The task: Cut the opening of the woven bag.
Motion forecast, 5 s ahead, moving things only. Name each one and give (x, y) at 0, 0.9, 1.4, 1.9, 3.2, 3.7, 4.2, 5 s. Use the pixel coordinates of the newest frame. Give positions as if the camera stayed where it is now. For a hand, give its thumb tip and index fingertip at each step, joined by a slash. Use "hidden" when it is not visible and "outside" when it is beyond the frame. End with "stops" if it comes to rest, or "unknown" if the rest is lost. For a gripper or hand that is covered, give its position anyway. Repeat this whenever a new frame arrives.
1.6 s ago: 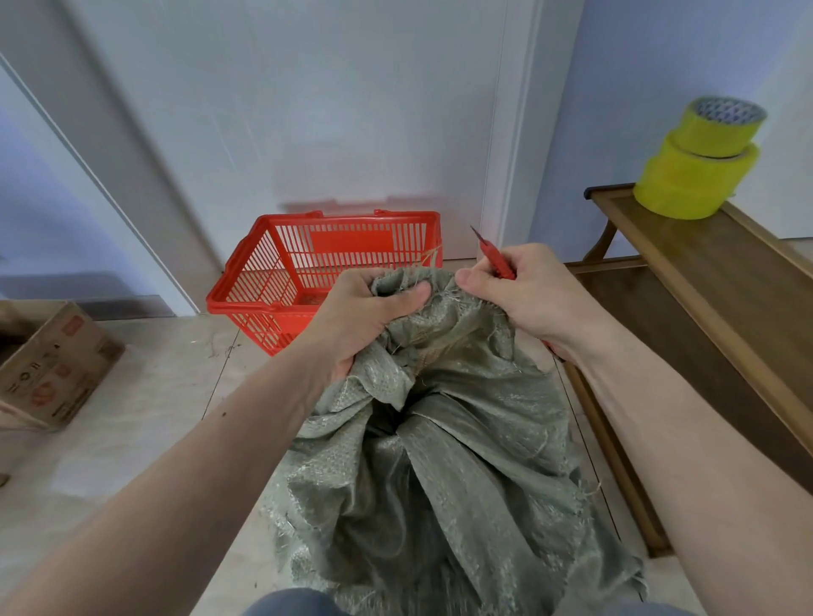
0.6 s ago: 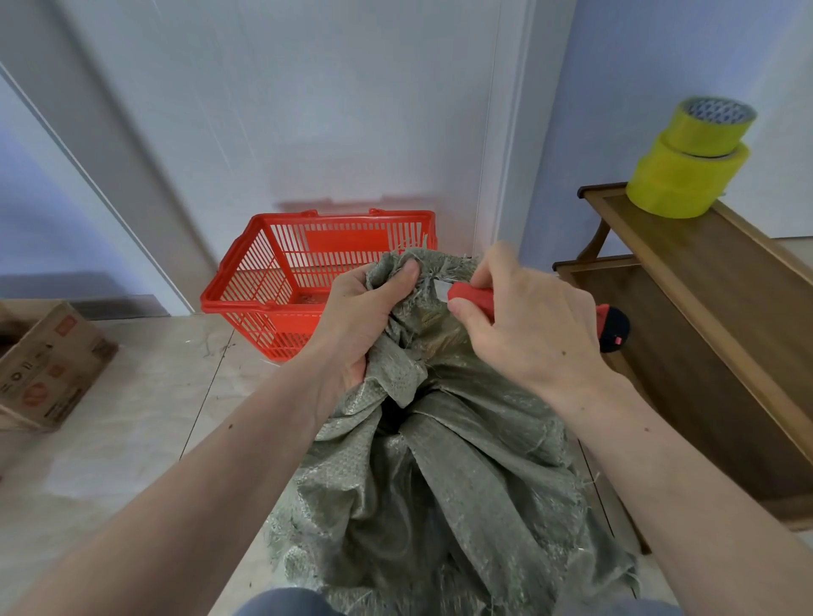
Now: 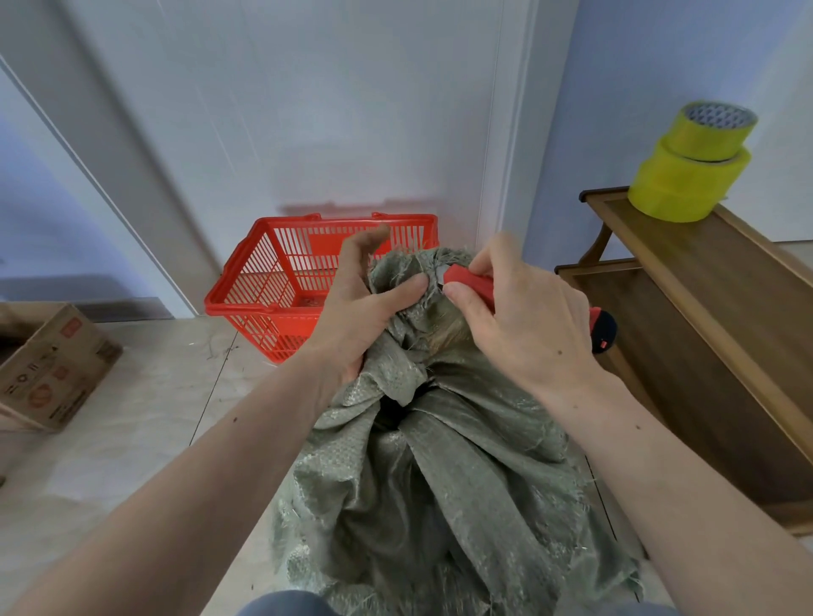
green woven bag: (438, 451) (440, 473) (439, 470) (431, 463) (440, 461) (441, 463) (440, 465) (429, 483)
red utility knife: (514, 300) (509, 332) (468, 319) (489, 302) (513, 308) (516, 308) (520, 309) (478, 320)
left hand: (425, 288)/(402, 239) (422, 325)/(428, 327) (408, 311)/(408, 321) (400, 292)/(400, 299) (426, 277)/(430, 291) (440, 294)/(446, 280) (436, 294)/(441, 311) (422, 346)/(414, 347)
right hand: (443, 280)/(477, 266) (435, 318)/(464, 308) (419, 331)/(457, 337) (443, 309)/(458, 311) (459, 295)/(483, 277) (455, 292)/(486, 279) (456, 287)/(476, 284) (427, 309)/(444, 328)

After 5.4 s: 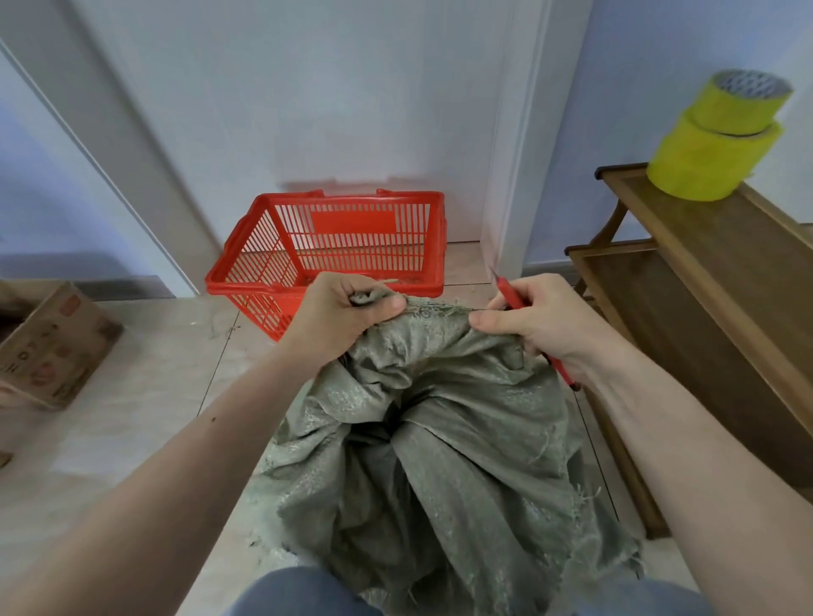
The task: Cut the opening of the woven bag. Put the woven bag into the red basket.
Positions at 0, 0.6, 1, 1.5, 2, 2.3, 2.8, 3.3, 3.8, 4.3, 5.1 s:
green woven bag: (432, 457) (434, 419) (462, 416) (472, 401) (465, 373) (471, 357) (473, 169) outside hidden outside hidden
red utility knife: (527, 320) (560, 247) (643, 293) (607, 298) (585, 253) (553, 222) (676, 123) outside hidden outside hidden
left hand: (405, 302)/(406, 306) (375, 259)/(384, 269) (456, 239)/(470, 256) (474, 178)/(485, 210) (460, 206)/(420, 187) (482, 223)/(465, 188) (418, 101)/(380, 109) outside outside outside outside
right hand: (466, 320)/(486, 327) (501, 245)/(522, 252) (587, 280)/(596, 276) (543, 314)/(582, 290) (528, 252)/(544, 261) (507, 178)/(491, 207) (557, 89)/(606, 178) outside outside outside/(608, 60) outside

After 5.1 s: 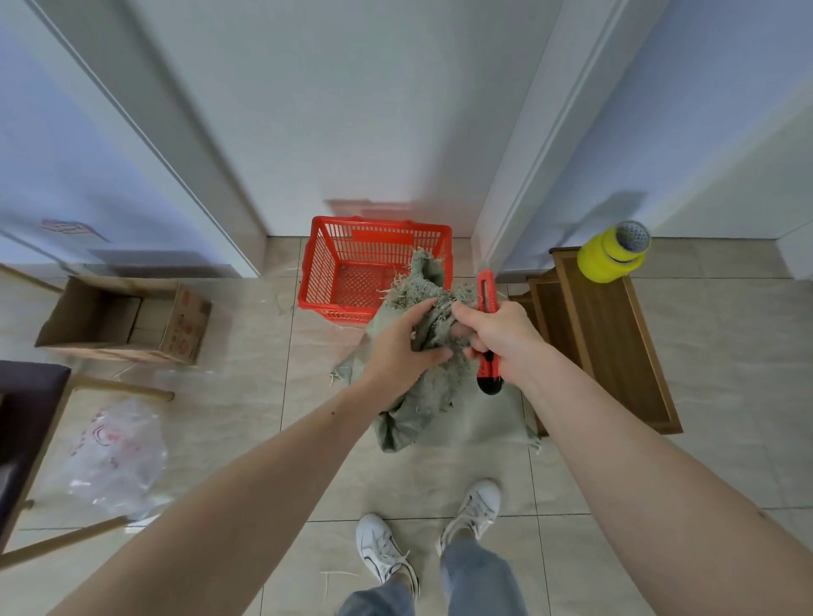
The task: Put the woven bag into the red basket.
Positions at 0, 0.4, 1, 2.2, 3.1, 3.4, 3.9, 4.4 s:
green woven bag: (432, 381) (445, 349) (447, 300) (413, 299) (418, 321) (423, 323) (420, 327) (414, 305)
red utility knife: (488, 328) (476, 275) (477, 244) (416, 240) (449, 279) (474, 296) (457, 314) (425, 280)
left hand: (451, 354)/(432, 298) (446, 309)/(442, 286) (446, 299)/(408, 238) (395, 249)/(362, 239) (369, 268)/(353, 266) (389, 322)/(367, 331) (401, 335)/(395, 349) (427, 299)/(396, 290)
right hand: (449, 306)/(461, 316) (438, 313)/(445, 271) (438, 238)/(443, 249) (389, 239)/(401, 238) (431, 276)/(437, 279) (449, 304)/(470, 293) (443, 316)/(447, 319) (408, 279)/(418, 287)

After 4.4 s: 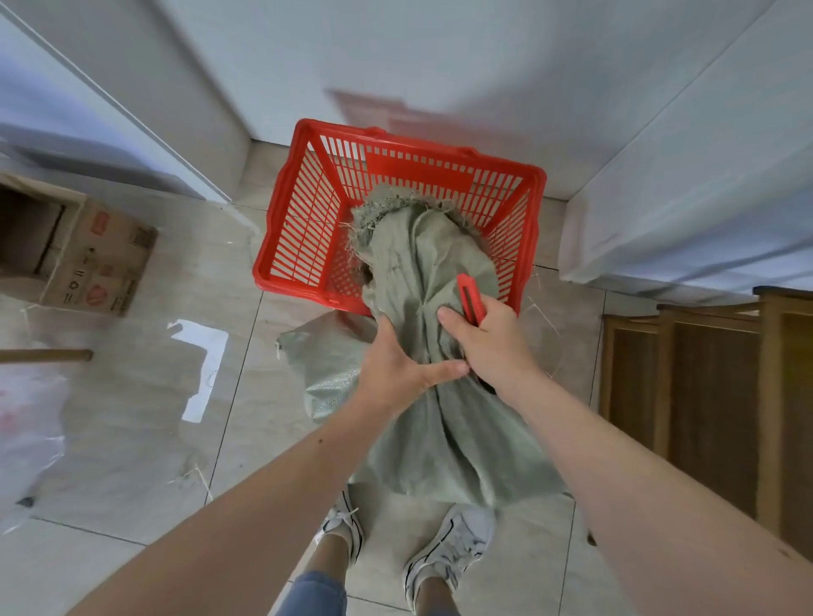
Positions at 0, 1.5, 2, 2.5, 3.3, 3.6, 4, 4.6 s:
green woven bag: (438, 362) (444, 332) (435, 300) (430, 278) (412, 240) (373, 206) (392, 237) (399, 239)
red utility knife: (475, 315) (508, 232) (495, 191) (618, 168) (538, 113) (513, 82) (481, 90) (508, 121)
left hand: (468, 362)/(413, 307) (406, 201)/(446, 249) (409, 204)/(393, 243) (359, 145)/(363, 175) (362, 131)/(348, 160) (441, 242)/(429, 242) (396, 183)/(389, 201) (386, 170)/(391, 183)
right hand: (438, 305)/(456, 326) (468, 206)/(463, 214) (462, 168)/(466, 172) (531, 216)/(581, 190) (491, 76)/(508, 86) (476, 54)/(491, 55) (402, 148)/(427, 75) (427, 127)/(447, 137)

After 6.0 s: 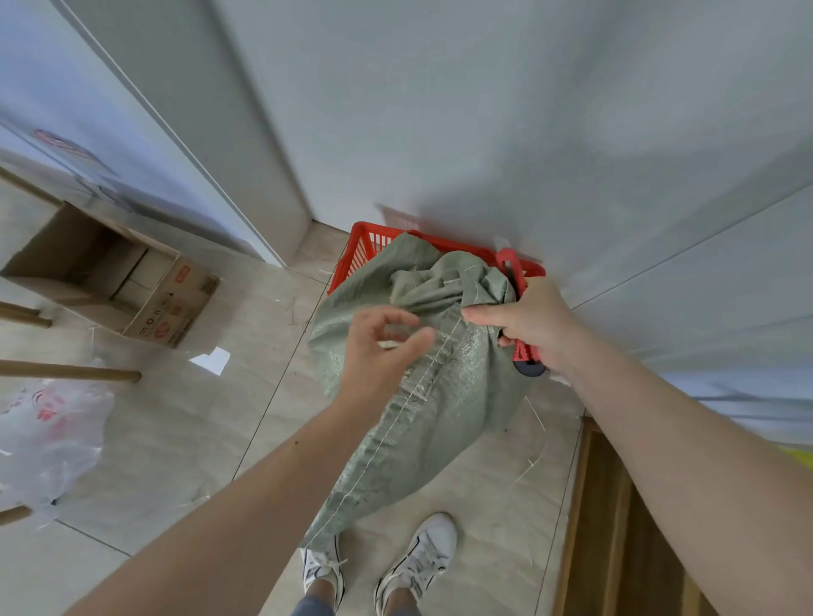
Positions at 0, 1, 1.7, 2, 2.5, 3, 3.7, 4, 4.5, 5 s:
green woven bag: (426, 368) (422, 347) (428, 347) (425, 324) (441, 313) (435, 287) (439, 270) (442, 236) (470, 256) (449, 298)
red utility knife: (520, 309) (499, 297) (501, 297) (527, 288) (553, 271) (533, 245) (603, 202) (722, 77) (676, 180) (564, 179)
left hand: (433, 335)/(420, 331) (427, 249)/(464, 277) (417, 258)/(456, 281) (464, 339)/(448, 325) (436, 245)/(440, 282) (427, 192)/(485, 237) (455, 112)/(440, 159) outside/(559, 94) (388, 202)/(392, 227) (413, 232)/(420, 259)
right hand: (460, 317)/(477, 308) (443, 303)/(466, 306) (440, 304)/(458, 295) (469, 277)/(487, 278) (489, 267)/(501, 271) (426, 284)/(472, 253) (495, 196)/(515, 195) (562, 73)/(572, 44) (581, 125)/(583, 166) (532, 194)/(547, 210)

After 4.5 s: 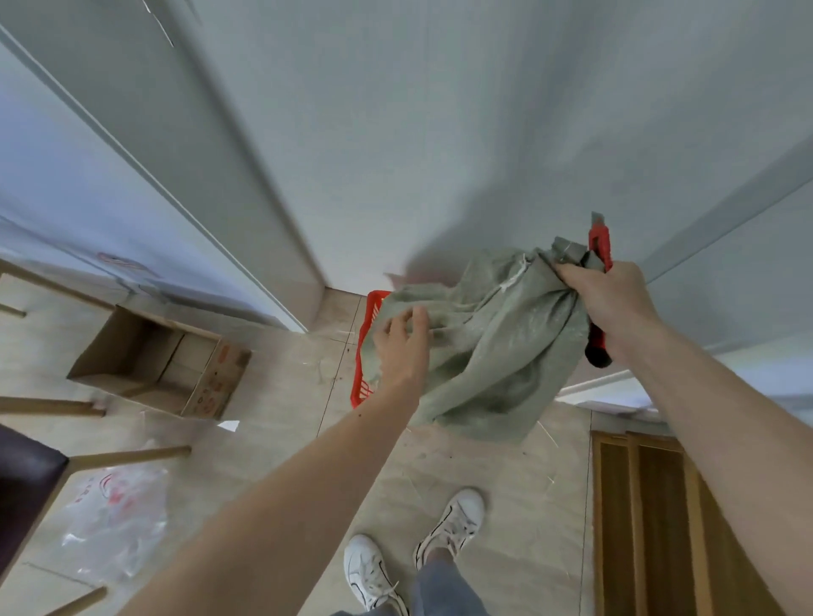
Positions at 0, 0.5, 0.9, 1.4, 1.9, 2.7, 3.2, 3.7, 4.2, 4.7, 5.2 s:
green woven bag: (483, 343) (463, 355) (447, 359) (447, 369) (458, 382) (454, 351) (459, 327) (464, 314) (482, 311) (479, 293) (482, 296)
red utility knife: (600, 290) (535, 262) (500, 295) (500, 301) (512, 306) (524, 288) (514, 266) (529, 234) (546, 218) (582, 202) (596, 174)
left hand: (420, 309)/(420, 318) (426, 305)/(432, 321) (429, 319)/(415, 294) (441, 318)/(432, 312) (455, 321)/(455, 313) (488, 336)/(461, 312) (470, 290)/(439, 245) (476, 255)/(472, 256) (506, 209)/(475, 235) (498, 206)/(477, 191) (500, 120)/(471, 199)
right hand: (538, 263)/(545, 279) (514, 276)/(527, 284) (487, 304)/(499, 312) (482, 312)/(494, 322) (489, 314)/(503, 327) (485, 276)/(492, 292) (464, 243)/(474, 262) (470, 268)/(499, 219) (493, 266)/(500, 226) (513, 184)/(518, 199) (517, 234)/(537, 192)

